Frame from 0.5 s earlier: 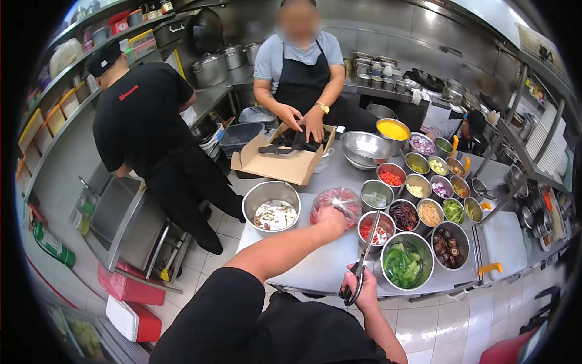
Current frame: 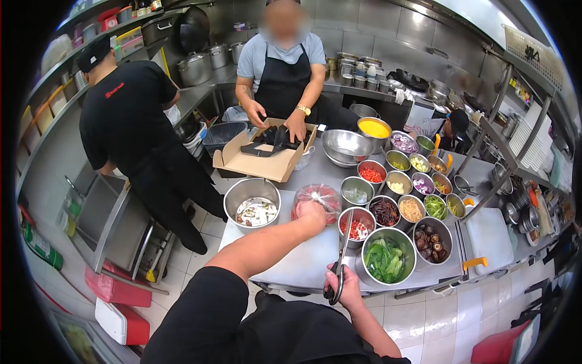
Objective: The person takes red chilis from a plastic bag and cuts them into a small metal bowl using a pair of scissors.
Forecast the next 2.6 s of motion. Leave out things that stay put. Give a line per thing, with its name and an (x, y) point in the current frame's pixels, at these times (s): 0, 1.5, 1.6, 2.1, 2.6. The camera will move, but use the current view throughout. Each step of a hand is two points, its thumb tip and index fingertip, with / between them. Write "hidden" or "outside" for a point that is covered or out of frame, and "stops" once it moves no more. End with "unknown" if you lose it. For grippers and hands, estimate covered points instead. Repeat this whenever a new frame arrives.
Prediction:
red chili pepper: hidden (312, 213) (322, 210) (351, 222) (348, 224)
left hand: (315, 223)/(314, 221) (309, 214)/(306, 211) (320, 209)/(317, 209) (347, 217)/(347, 222) (345, 221)/(347, 225)
right hand: (326, 273)/(328, 269) (326, 270)/(329, 264) (328, 266)/(331, 259) (339, 257)/(332, 254) (338, 257)/(330, 258)

